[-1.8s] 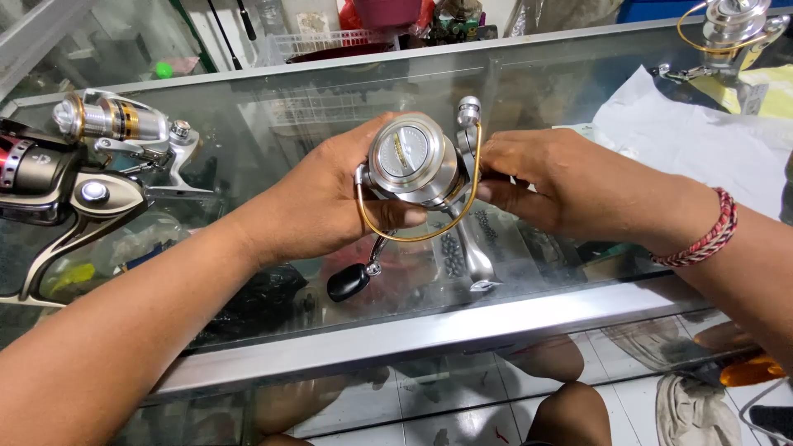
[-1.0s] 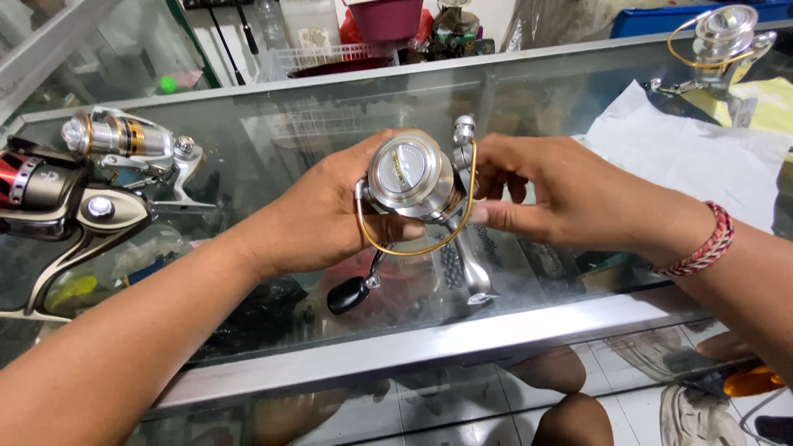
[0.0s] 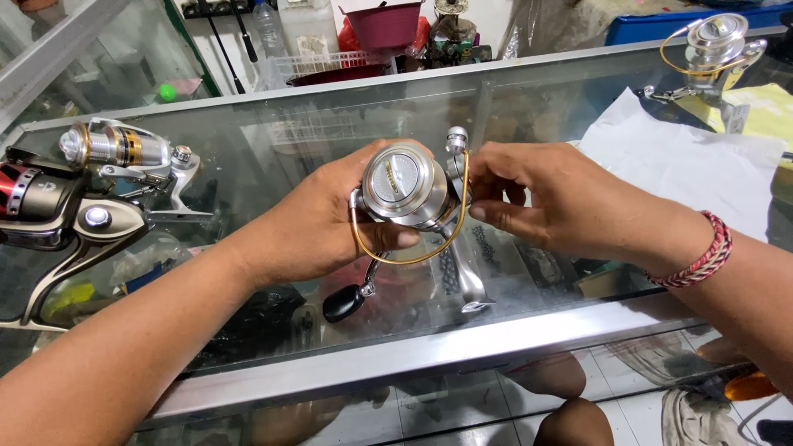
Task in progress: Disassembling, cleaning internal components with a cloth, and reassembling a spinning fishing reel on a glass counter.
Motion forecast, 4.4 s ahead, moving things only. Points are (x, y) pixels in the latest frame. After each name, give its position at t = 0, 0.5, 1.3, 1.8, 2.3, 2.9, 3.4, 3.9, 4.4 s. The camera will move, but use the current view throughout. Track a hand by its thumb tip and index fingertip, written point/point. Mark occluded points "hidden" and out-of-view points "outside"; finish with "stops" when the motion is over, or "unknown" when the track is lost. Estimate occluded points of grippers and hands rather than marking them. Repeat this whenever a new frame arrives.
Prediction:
left hand: (421, 240)/(437, 166) (422, 243)/(438, 169) (421, 244)/(439, 172) (423, 242)/(440, 177) (423, 241)/(439, 172) (423, 243)/(437, 178) (303, 228)/(319, 143) outside/(143, 327) (330, 291)/(292, 179)
right hand: (477, 216)/(463, 198) (488, 220)/(473, 213) (500, 212)/(474, 203) (500, 216)/(469, 208) (499, 227)/(467, 215) (492, 228)/(482, 230) (460, 221)/(461, 215) (464, 208)/(484, 214) (470, 210)/(470, 210)

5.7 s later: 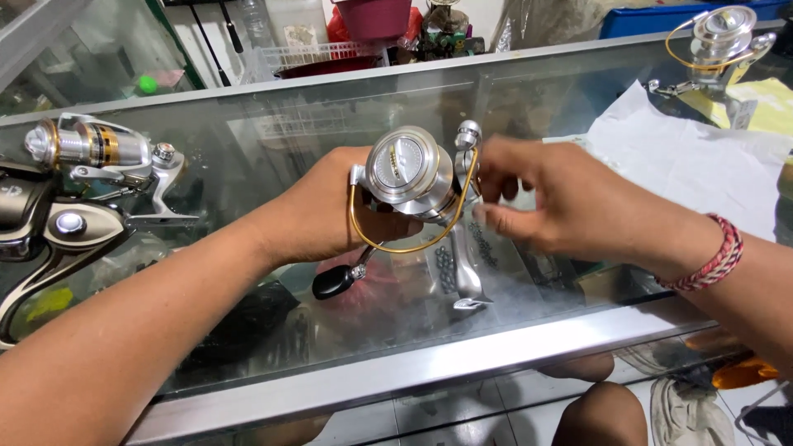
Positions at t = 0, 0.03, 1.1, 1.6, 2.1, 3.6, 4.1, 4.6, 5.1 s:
silver spinning reel with gold bail: (419, 206) (419, 204) (430, 227) (425, 215) stops
round silver drag knob: (400, 161) (399, 160) (418, 187) (410, 169) (408, 166) stops
silver reel spool: (409, 172) (408, 171) (424, 195) (418, 179) (418, 177) stops
left hand: (426, 222)/(431, 198) (426, 222)/(430, 198) (440, 260)/(452, 165) (428, 247)/(437, 197) (440, 232)/(439, 175) (434, 237)/(439, 146) (434, 238)/(439, 147) (437, 239)/(444, 152) (437, 239)/(444, 152)
right hand: (482, 217)/(467, 203) (481, 217)/(467, 202) (476, 206)/(478, 215) (477, 220)/(480, 205) (480, 217)/(494, 204) (484, 220)/(489, 200) (484, 221)/(483, 200) (481, 219)/(491, 207) (478, 212)/(502, 213)

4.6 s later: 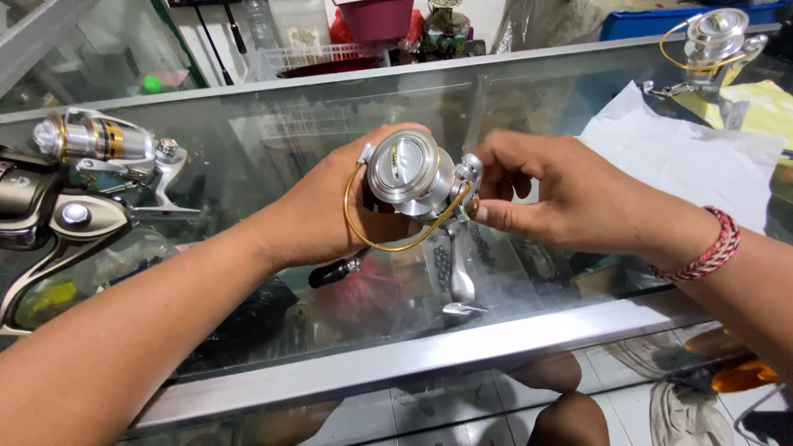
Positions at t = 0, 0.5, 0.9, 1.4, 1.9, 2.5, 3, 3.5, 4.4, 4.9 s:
silver spinning reel with gold bail: (419, 206) (419, 205) (420, 205) (408, 187) (408, 183) (415, 182) (415, 181) (407, 192) (412, 195) (424, 200)
round silver drag knob: (400, 162) (398, 160) (399, 161) (390, 146) (393, 140) (409, 146) (411, 144) (403, 156) (409, 155) (419, 163)
silver reel spool: (410, 173) (408, 172) (409, 173) (399, 156) (400, 151) (410, 151) (411, 151) (405, 161) (410, 163) (420, 173)
left hand: (430, 233)/(438, 149) (430, 232)/(438, 148) (430, 232)/(438, 148) (419, 216)/(428, 155) (415, 226)/(429, 131) (429, 203)/(366, 157) (427, 216)/(426, 135) (421, 218)/(426, 139) (424, 218)/(431, 143) (390, 167)/(433, 137)
right hand: (474, 214)/(484, 203) (472, 207)/(495, 209) (475, 210)/(498, 208) (592, 347)/(572, 366) (215, 420)/(174, 295) (568, 212)/(544, 187) (476, 163)/(484, 155) (505, 182)/(479, 158) (415, 173)/(398, 116) (462, 245)/(400, 117)

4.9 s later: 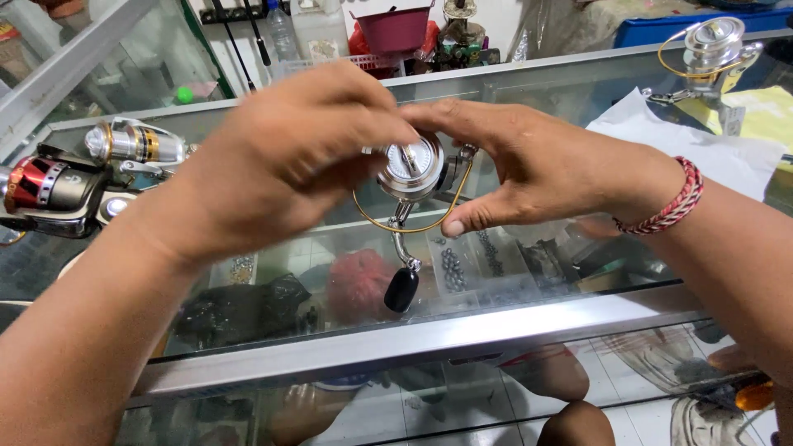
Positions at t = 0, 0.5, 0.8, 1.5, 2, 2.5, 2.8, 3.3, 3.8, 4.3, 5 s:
silver reel spool: (411, 168) (429, 172) (417, 170) (415, 169) (415, 169) (419, 164) (412, 160) (413, 160) (415, 159) (417, 159) (419, 164)
left hand: (383, 162)/(418, 136) (413, 156)/(426, 137) (373, 183)/(413, 155) (362, 167)/(410, 159) (375, 162)/(409, 150) (389, 161)/(402, 149) (363, 141)/(360, 146) (357, 160)/(375, 169) (354, 172)/(404, 161) (373, 163)/(416, 146) (383, 178)/(420, 148)
right hand: (448, 234)/(395, 119) (429, 239)/(409, 142) (466, 214)/(456, 190) (507, 259)/(482, 264) (502, 264)/(477, 265) stops

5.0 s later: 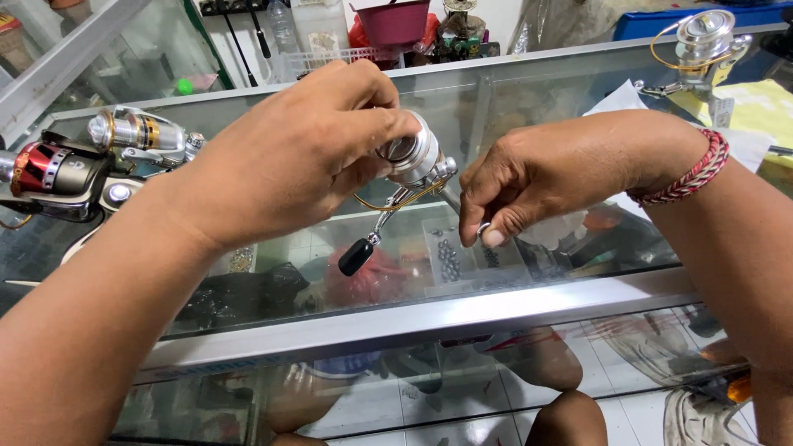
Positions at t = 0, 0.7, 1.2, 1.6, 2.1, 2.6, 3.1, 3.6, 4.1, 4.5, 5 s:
silver reel spool: (411, 152) (409, 150) (414, 152) (417, 159) (417, 164) (417, 163) (421, 170) (412, 153) (407, 152) (418, 156) (424, 153)
left hand: (375, 165)/(410, 136) (392, 148)/(416, 117) (381, 159)/(411, 136) (344, 137)/(377, 153) (366, 132)/(405, 127) (356, 136)/(399, 137) (375, 135)/(421, 123) (382, 157)/(408, 122) (337, 136)/(359, 140) (368, 131)/(375, 141) (400, 143)/(409, 132)

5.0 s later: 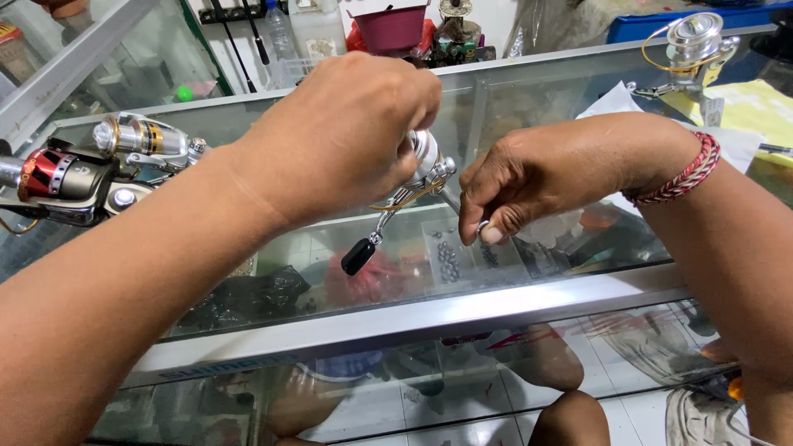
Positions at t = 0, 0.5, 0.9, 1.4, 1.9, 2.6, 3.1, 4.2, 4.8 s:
silver spinning reel with gold bail: (415, 186) (415, 189) (411, 187) (408, 186) (351, 138) (356, 116) (348, 155) (297, 142) (284, 133)
silver reel spool: (423, 151) (414, 162) (401, 148) (400, 148) (353, 83) (390, 67) (394, 148) (446, 151) (437, 145)
left hand: (399, 142)/(408, 131) (372, 109)/(385, 95) (284, 173)/(290, 165) (343, 190)/(363, 181) (317, 172)/(358, 73) (370, 159)/(373, 66) (341, 127)/(345, 139) (274, 67)/(297, 103) (253, 61)/(288, 107)
right hand: (489, 244)/(468, 248) (490, 244)/(470, 249) (498, 238)/(460, 236) (486, 244)/(447, 239) (433, 223)/(409, 218) (385, 235)/(369, 222) (427, 190)/(413, 184) (433, 166)/(431, 137) (377, 251)/(353, 206)

